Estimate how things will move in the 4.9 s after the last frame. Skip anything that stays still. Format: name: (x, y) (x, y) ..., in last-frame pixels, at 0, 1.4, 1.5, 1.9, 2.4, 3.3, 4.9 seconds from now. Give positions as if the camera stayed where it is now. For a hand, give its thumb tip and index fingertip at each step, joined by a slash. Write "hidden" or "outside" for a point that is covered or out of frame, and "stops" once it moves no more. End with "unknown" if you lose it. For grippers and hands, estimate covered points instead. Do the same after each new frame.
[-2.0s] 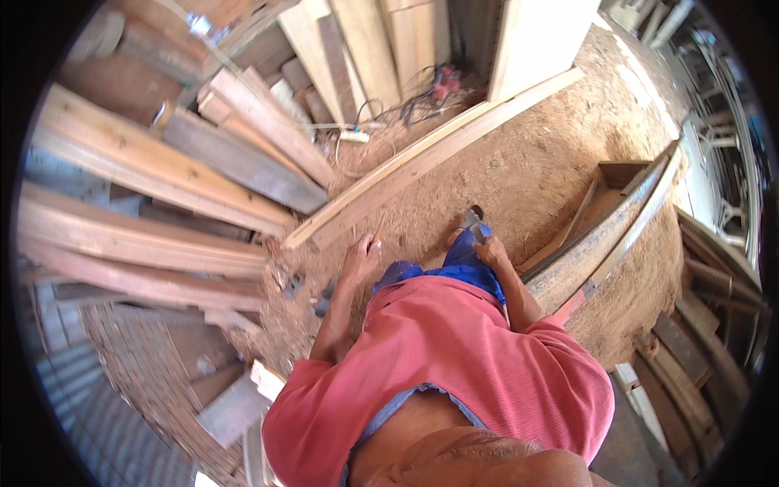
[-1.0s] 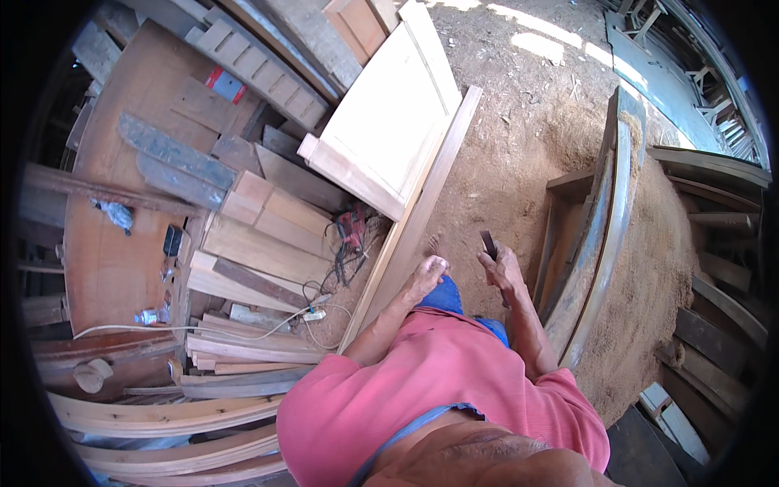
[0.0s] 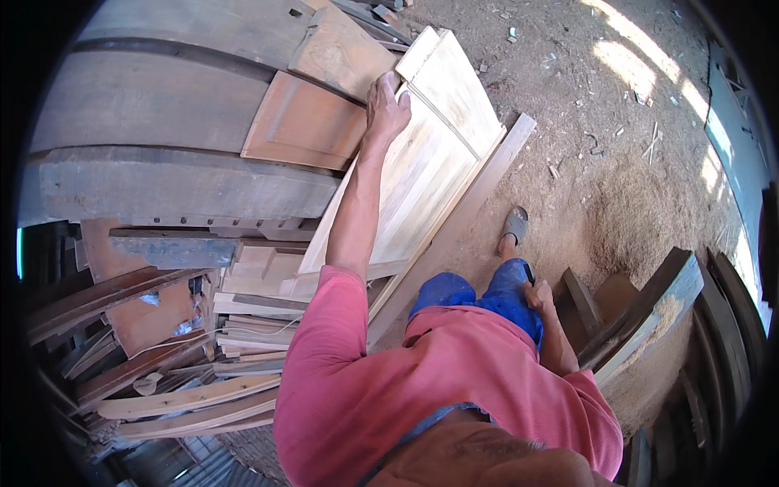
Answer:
chisel with wooden handle: (532, 284) (568, 271) (568, 268) (569, 266) (566, 268) (566, 257) (567, 257)
left hand: (406, 95)/(388, 75) (399, 74)/(397, 63) (400, 73)/(398, 63) (413, 50)/(407, 46) (415, 50)/(408, 42) (402, 64)/(403, 49) (404, 67)/(399, 61)
right hand: (525, 281)/(532, 282) (556, 252)/(559, 260) (557, 249)/(559, 256) (558, 247)/(560, 256) (556, 249)/(559, 259) (554, 239)/(557, 247) (555, 235)/(559, 244)

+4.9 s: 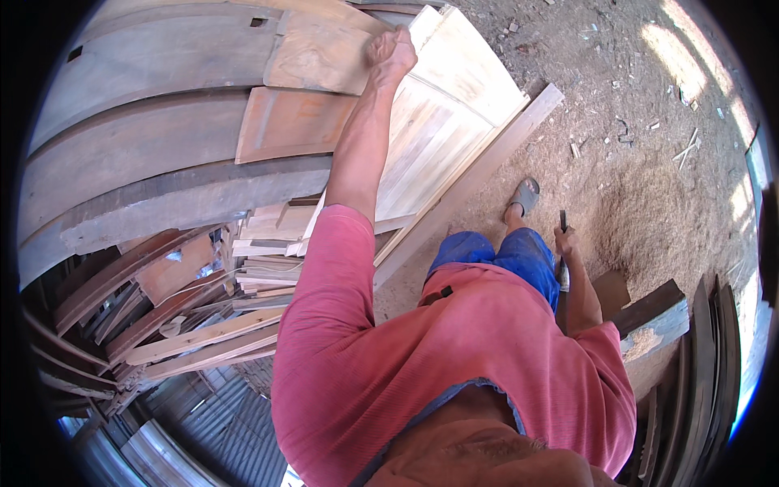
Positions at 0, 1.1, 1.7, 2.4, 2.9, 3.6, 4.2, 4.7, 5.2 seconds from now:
chisel with wooden handle: (564, 250) (572, 251) (504, 246) (407, 294) (394, 293) (331, 369) (329, 390) (331, 405) (327, 395)
thin wooden peg: hidden hidden hidden hidden (396, 309) (331, 391) (354, 408) (340, 417) (357, 398)
left hand: (404, 46)/(400, 37) (401, 118)/(395, 103) (444, 280)/(444, 273) (407, 301)/(407, 293) (400, 316)/(404, 313) (335, 392)/(335, 388) (356, 408)/(355, 405) (342, 417)/(343, 414) (359, 400)/(362, 397)
right hand: (556, 225)/(559, 234) (559, 233)/(564, 236) (500, 254)/(510, 248) (397, 300)/(403, 301) (386, 300)/(392, 298) (321, 369)/(323, 370) (326, 394)/(329, 394) (325, 406)/(327, 406) (322, 396)/(324, 396)

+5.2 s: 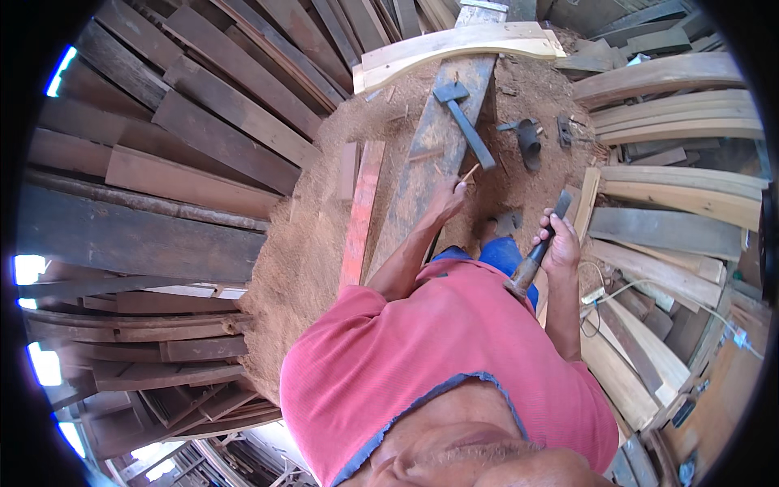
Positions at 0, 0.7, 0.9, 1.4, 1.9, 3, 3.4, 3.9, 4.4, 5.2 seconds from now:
chisel with wooden handle: (540, 247) (570, 203) (560, 193) (496, 195) (499, 188) (449, 240) (430, 202) (431, 208) (486, 220) (429, 202)
thin wooden peg: (467, 177) (436, 138) (434, 140) (499, 128) (487, 165) (452, 197) (499, 164) (499, 174) (483, 191) (502, 170)
left hand: (462, 185)/(460, 189) (434, 142)/(430, 148) (430, 144)/(426, 151) (488, 131)/(488, 140) (478, 159)/(476, 176) (450, 190)/(440, 192) (484, 158)/(479, 169) (472, 178)/(464, 180) (470, 192)/(467, 188) (487, 162)/(483, 172)
right hand: (555, 212)/(549, 209) (583, 177)/(578, 174) (578, 172)/(572, 168) (526, 180)/(524, 175) (508, 162)/(510, 163) (488, 232)/(480, 223) (460, 183)/(452, 178) (466, 198)/(457, 193) (495, 197)/(495, 202) (460, 183)/(451, 178)

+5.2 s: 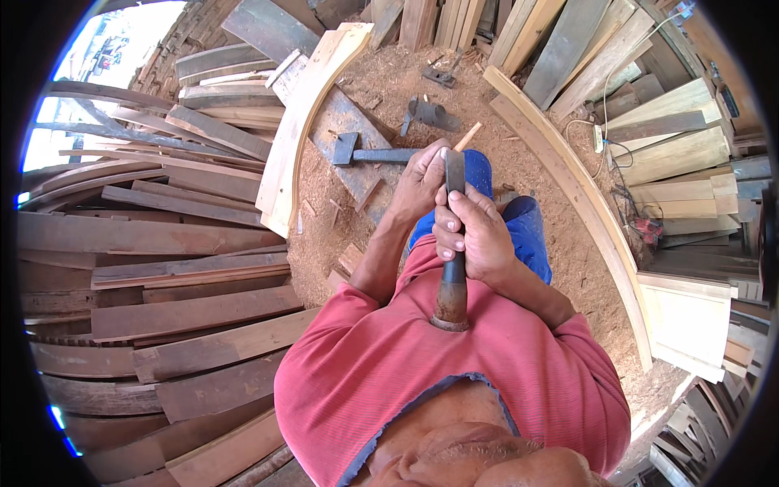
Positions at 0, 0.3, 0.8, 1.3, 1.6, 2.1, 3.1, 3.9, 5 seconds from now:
chisel with wooden handle: (454, 241) (458, 242) (530, 237) (467, 244) (525, 219) (532, 190) (462, 248) (489, 217) (483, 220)
thin wooden peg: (464, 140) (464, 147) (457, 224) (465, 159) (448, 204) (491, 184) (471, 138) (452, 136) (455, 138)
left hand: (447, 150)/(453, 162) (447, 162)/(449, 173) (449, 220)/(447, 229) (452, 182)/(455, 188) (447, 213)/(445, 217) (467, 185)/(482, 206) (445, 152)/(444, 172) (432, 151)/(449, 168) (434, 147)/(454, 171)
right hand: (455, 192)/(443, 199) (460, 195)/(448, 201) (547, 185)/(531, 188) (476, 195)/(464, 203) (529, 180)/(519, 181) (513, 163)/(511, 160) (462, 197)/(449, 207) (498, 169)/(485, 173) (496, 166)/(486, 173)

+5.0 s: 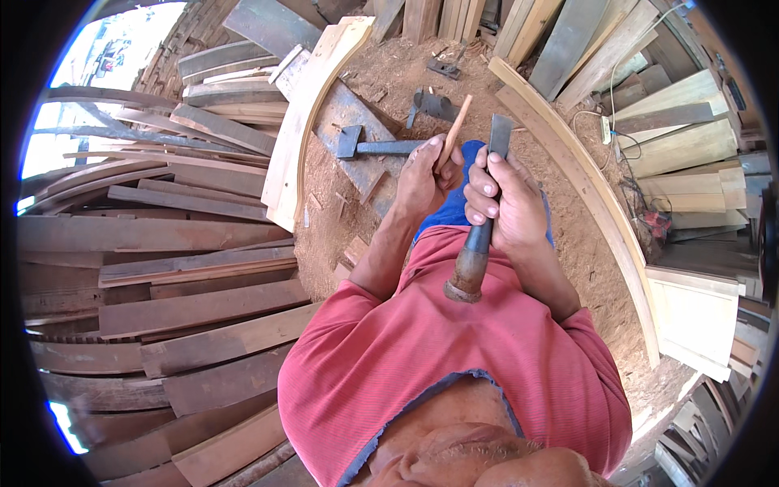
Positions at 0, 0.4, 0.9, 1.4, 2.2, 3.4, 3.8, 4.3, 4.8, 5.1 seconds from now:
chisel with wooden handle: (484, 211) (470, 214) (466, 236) (472, 238) (508, 192) (459, 244) (508, 213) (510, 190) (467, 238) (511, 240)
thin wooden peg: (455, 128) (465, 116) (466, 138) (469, 152) (482, 144) (472, 134) (452, 171) (482, 168) (476, 147) (463, 193)
left hand: (435, 138)/(455, 162) (445, 127)/(457, 147) (444, 153)/(446, 169) (453, 187)/(454, 205) (460, 155)/(475, 178) (447, 144)/(450, 161) (437, 183)/(445, 210) (465, 177)/(476, 194) (460, 166)/(463, 168) (455, 201)/(454, 203)
right hand: (497, 156)/(486, 163) (475, 160)/(463, 167) (466, 181)/(454, 190) (487, 189)/(476, 198) (519, 144)/(507, 147) (458, 190)/(448, 200) (518, 164)/(507, 167) (520, 147)/(507, 146) (471, 184)/(459, 192) (532, 183)/(516, 191)

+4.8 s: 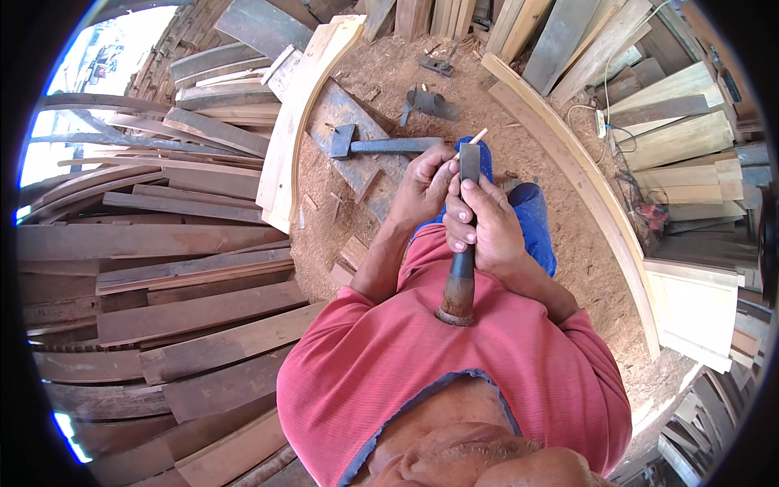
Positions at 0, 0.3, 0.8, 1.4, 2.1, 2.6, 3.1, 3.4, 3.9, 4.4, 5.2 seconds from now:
chisel with wooden handle: (464, 235) (509, 235) (469, 238) (512, 179) (478, 230) (465, 235) (522, 206) (515, 180) (506, 183) (453, 238) (453, 233)
thin wooden peg: (471, 142) (459, 189) (475, 145) (475, 169) (464, 177) (469, 139) (453, 191) (483, 165) (475, 142) (465, 128) (472, 119)
left hand: (455, 162)/(459, 164) (451, 197)/(450, 199) (458, 171)/(459, 166) (466, 180)/(465, 184) (450, 176)/(453, 191) (450, 152)/(454, 161) (447, 202)/(449, 209) (469, 176)/(475, 182) (455, 154)/(468, 178) (436, 147)/(438, 165) (442, 118)/(451, 144)
right hand: (467, 180)/(454, 188) (528, 177)/(513, 185) (474, 181)/(462, 190) (494, 150)/(493, 155) (487, 176)/(473, 185) (464, 179)/(453, 190) (525, 163)/(515, 166) (495, 152)/(498, 153) (511, 136)/(499, 133) (455, 182)/(442, 192) (452, 176)/(441, 185)

